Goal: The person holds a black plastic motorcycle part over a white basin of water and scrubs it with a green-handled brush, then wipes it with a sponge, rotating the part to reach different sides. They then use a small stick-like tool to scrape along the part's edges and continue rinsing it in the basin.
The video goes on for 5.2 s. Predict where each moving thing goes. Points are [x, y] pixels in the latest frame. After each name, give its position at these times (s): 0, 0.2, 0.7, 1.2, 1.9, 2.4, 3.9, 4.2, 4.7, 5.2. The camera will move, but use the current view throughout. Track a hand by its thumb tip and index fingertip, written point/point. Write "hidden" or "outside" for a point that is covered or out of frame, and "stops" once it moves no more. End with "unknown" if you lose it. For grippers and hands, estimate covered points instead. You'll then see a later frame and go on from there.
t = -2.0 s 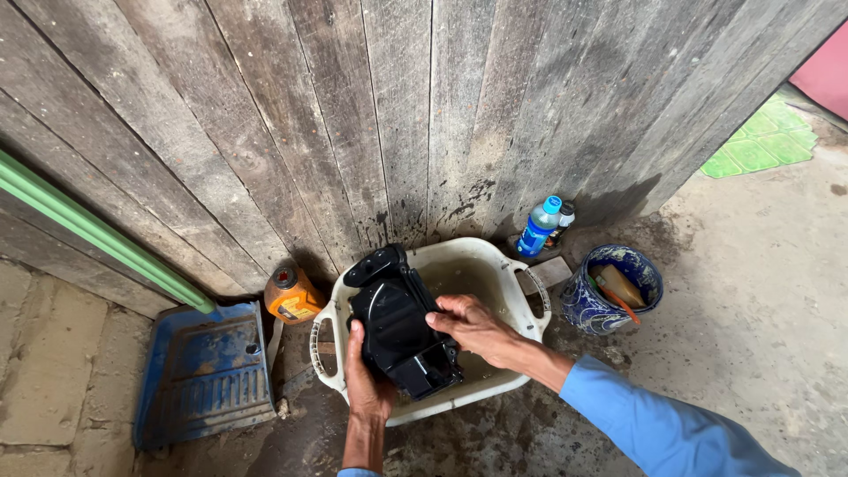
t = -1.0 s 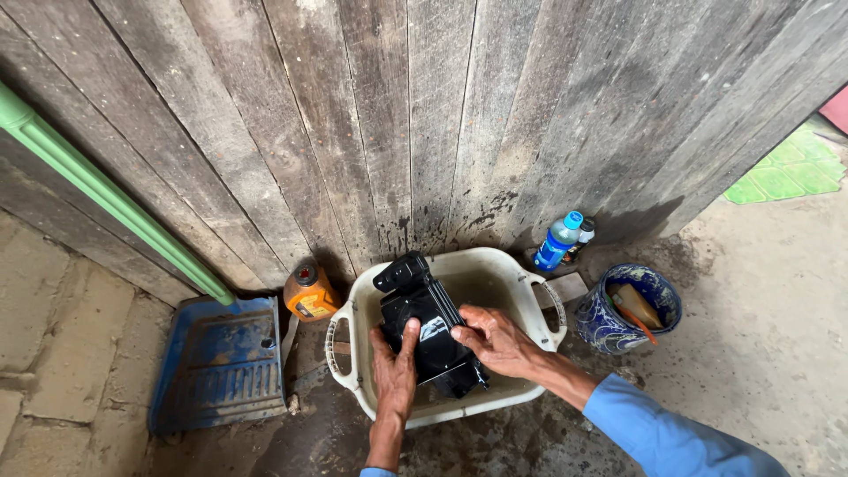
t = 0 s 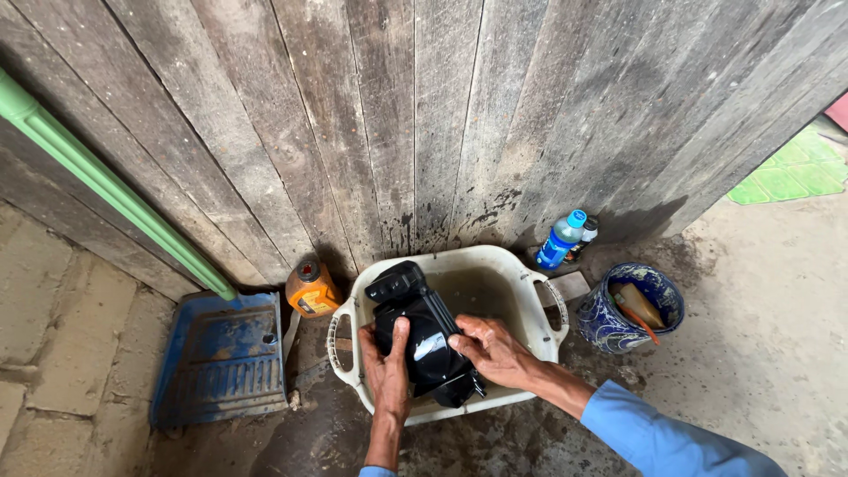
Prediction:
black plastic motorcycle part: [423, 333] [426, 325] [415, 344] [398, 347] [418, 348] [464, 334] [452, 353] [448, 351] [444, 324] [468, 312]
left hand: [403, 322]/[384, 319] [397, 321]/[386, 315] [373, 327]/[383, 331] [371, 323]/[364, 345] [392, 319]/[396, 327] [416, 302]/[440, 309] [424, 351]/[416, 355] [411, 331]/[404, 342] [389, 322]/[396, 322] [398, 320]/[409, 327]
right hand: [453, 340]/[468, 340] [456, 328]/[465, 329] [451, 341]/[444, 330] [479, 306]/[468, 323] [433, 320]/[438, 316] [480, 307]/[453, 309] [473, 312]/[477, 322] [462, 318]/[461, 309] [462, 309]/[469, 273] [497, 273]/[513, 295]

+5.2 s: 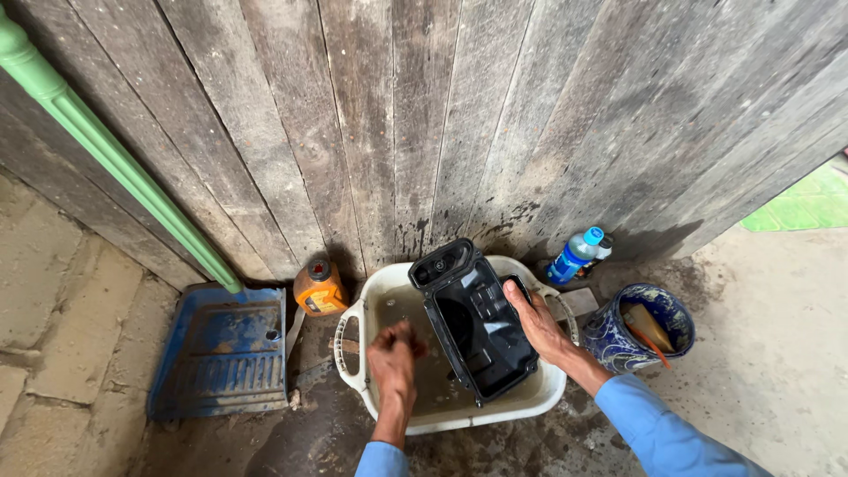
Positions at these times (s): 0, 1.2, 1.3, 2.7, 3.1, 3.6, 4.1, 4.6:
black plastic motorcycle part: [473, 319] [467, 316] [467, 315] [456, 298] [455, 298] [472, 306] [410, 329] [412, 334]
left hand: [403, 323]/[413, 330] [428, 323]/[405, 316] [440, 323]/[430, 315] [410, 319]/[431, 307] [416, 323]/[438, 312] [414, 317]/[438, 306] [390, 328]/[394, 317] [393, 330]/[393, 316]
right hand: [506, 282]/[519, 305] [507, 289]/[490, 273] [506, 289]/[490, 273] [485, 322]/[495, 262] [489, 315]/[495, 260] [507, 278]/[493, 271] [616, 313]/[622, 307] [625, 317]/[629, 320]

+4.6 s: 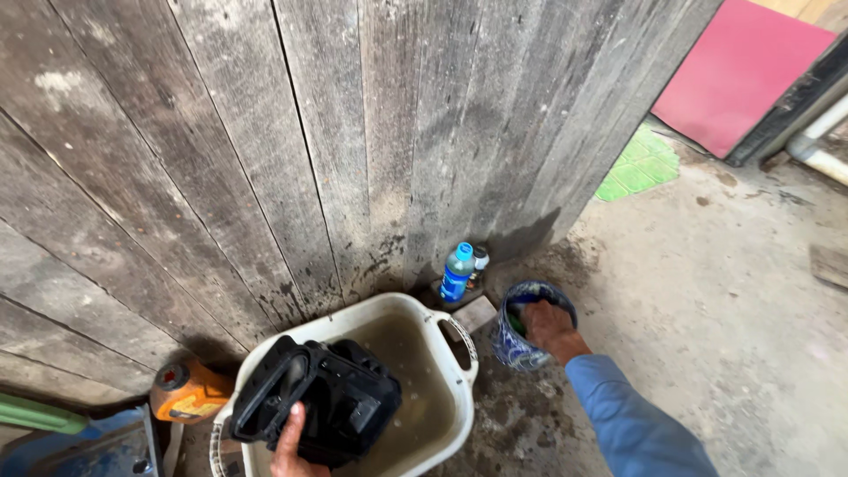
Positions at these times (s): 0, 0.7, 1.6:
black plastic motorcycle part: [318, 399] [313, 387] [304, 376]
orange toothbrush: [531, 334] [518, 330] [363, 426]
left hand: [293, 403]/[294, 385] [219, 440]/[273, 372] [220, 420]/[257, 360]
right hand: [523, 309]/[529, 310] [548, 343]/[544, 335] [418, 419]/[402, 412]

